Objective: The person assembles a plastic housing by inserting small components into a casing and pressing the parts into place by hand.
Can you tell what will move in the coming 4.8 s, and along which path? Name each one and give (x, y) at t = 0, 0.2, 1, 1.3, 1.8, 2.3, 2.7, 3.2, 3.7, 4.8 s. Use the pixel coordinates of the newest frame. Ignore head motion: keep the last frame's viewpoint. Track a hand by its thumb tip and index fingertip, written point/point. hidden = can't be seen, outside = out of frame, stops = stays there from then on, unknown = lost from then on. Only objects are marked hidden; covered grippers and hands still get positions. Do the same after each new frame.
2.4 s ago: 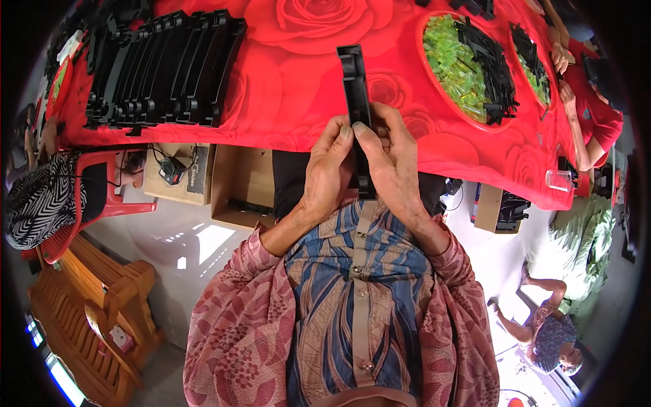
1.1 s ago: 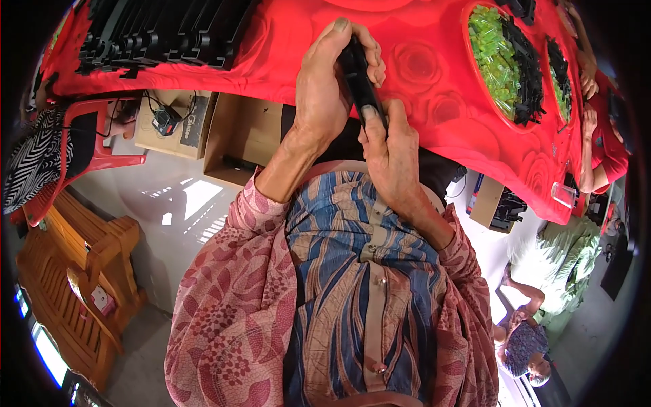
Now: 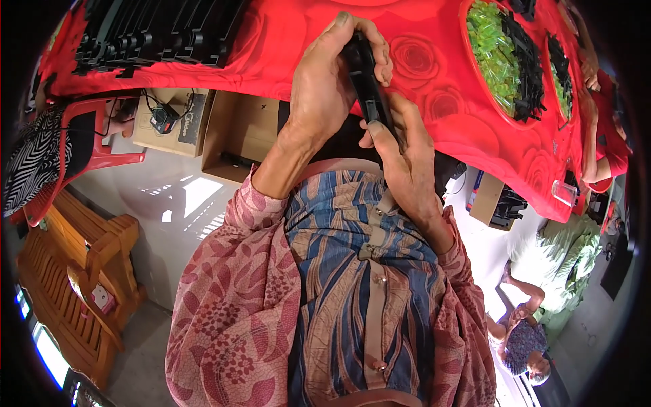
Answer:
long black plastic housing: (371, 102) (368, 100) (369, 99) (368, 93) (375, 100) (350, 108) (375, 91) (400, 103) (413, 93) (429, 103)
left hand: (337, 18)/(377, 39) (327, 15)/(369, 38) (327, 17)/(365, 38) (336, 17)/(370, 35) (371, 40)/(390, 54) (288, 28)/(326, 29) (287, 30)/(312, 36) (369, 125)/(377, 95) (389, 111)/(392, 110) (410, 120)/(397, 121)
right hand: (374, 126)/(382, 95) (371, 125)/(383, 95) (376, 123)/(381, 92) (370, 99)/(372, 103) (375, 108)/(365, 115) (377, 153)/(383, 117) (405, 137)/(410, 103) (447, 87)/(448, 57) (443, 74)/(457, 34) (456, 81)/(473, 39)

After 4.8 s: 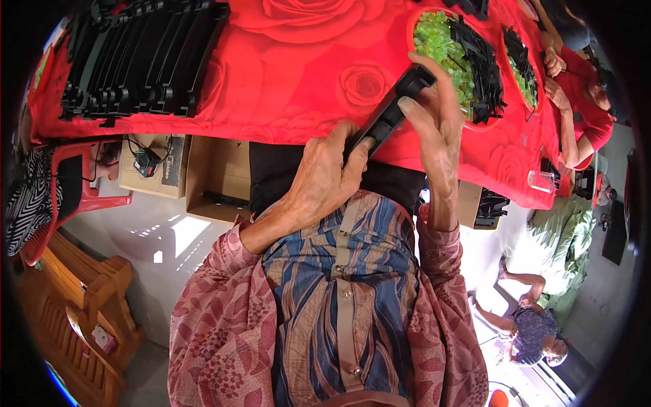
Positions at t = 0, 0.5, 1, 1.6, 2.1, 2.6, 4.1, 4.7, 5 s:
long black plastic housing: (380, 127) (359, 110) (356, 98) (350, 93) (355, 111) (319, 124) (310, 117) (344, 108) (336, 109)
left hand: (366, 146)/(356, 148) (358, 120)/(354, 125) (357, 115)/(342, 108) (353, 114)/(333, 95) (326, 60)/(324, 37) (286, 50)/(329, 81) (264, 46)/(298, 58) (329, 108)/(324, 83) (330, 103)/(328, 85)
right hand: (403, 102)/(416, 57) (383, 97)/(405, 66) (361, 103)/(348, 102) (360, 89)/(339, 92) (367, 108)/(345, 112) (327, 132)/(314, 136) (318, 127)/(318, 138) (344, 111)/(344, 114) (341, 115)/(344, 110)

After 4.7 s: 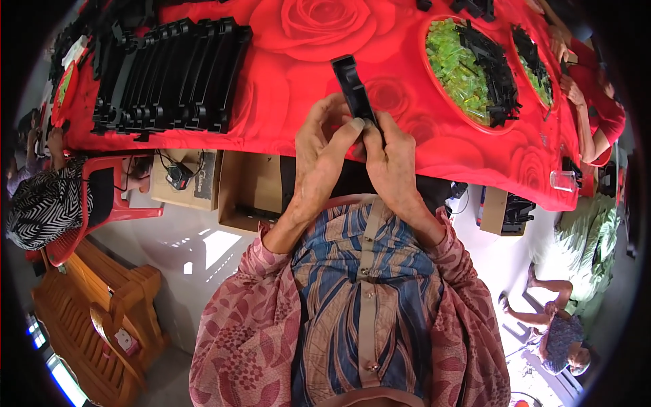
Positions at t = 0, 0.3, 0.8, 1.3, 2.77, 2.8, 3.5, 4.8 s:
long black plastic housing: (366, 122) (359, 123) (349, 122) (351, 117) (350, 99) (350, 98) (349, 98) (387, 82)
left hand: (352, 122)/(346, 99) (353, 118)/(350, 101) (335, 120)/(336, 107) (339, 119)/(341, 104) (338, 96)/(340, 84) (338, 94)/(341, 82) (345, 96)/(349, 87) (388, 92)/(376, 63)
right hand: (367, 124)/(367, 128) (364, 129)/(367, 124) (349, 139)/(362, 119) (351, 137)/(366, 129) (353, 120)/(366, 114) (352, 119)/(365, 113) (353, 115)/(367, 117) (390, 94)/(390, 98)

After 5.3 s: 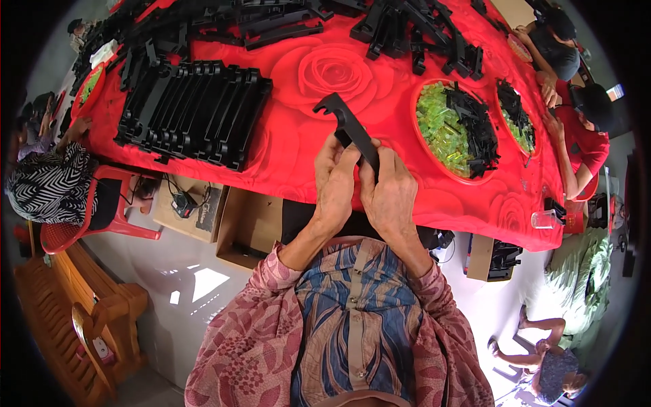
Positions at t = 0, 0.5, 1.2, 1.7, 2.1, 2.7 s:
long black plastic housing: (362, 144) (360, 145) (364, 138) (382, 138) (384, 143) (386, 146)
left hand: (356, 143)/(361, 135) (356, 144)/(356, 136) (359, 136)/(362, 131) (370, 144)/(381, 132) (374, 152)/(384, 139) (378, 156)/(383, 138)
right hand: (367, 159)/(379, 159) (365, 162)/(378, 158) (369, 155)/(379, 161) (383, 149)/(385, 157) (392, 151)/(381, 158) (395, 155)/(375, 150)

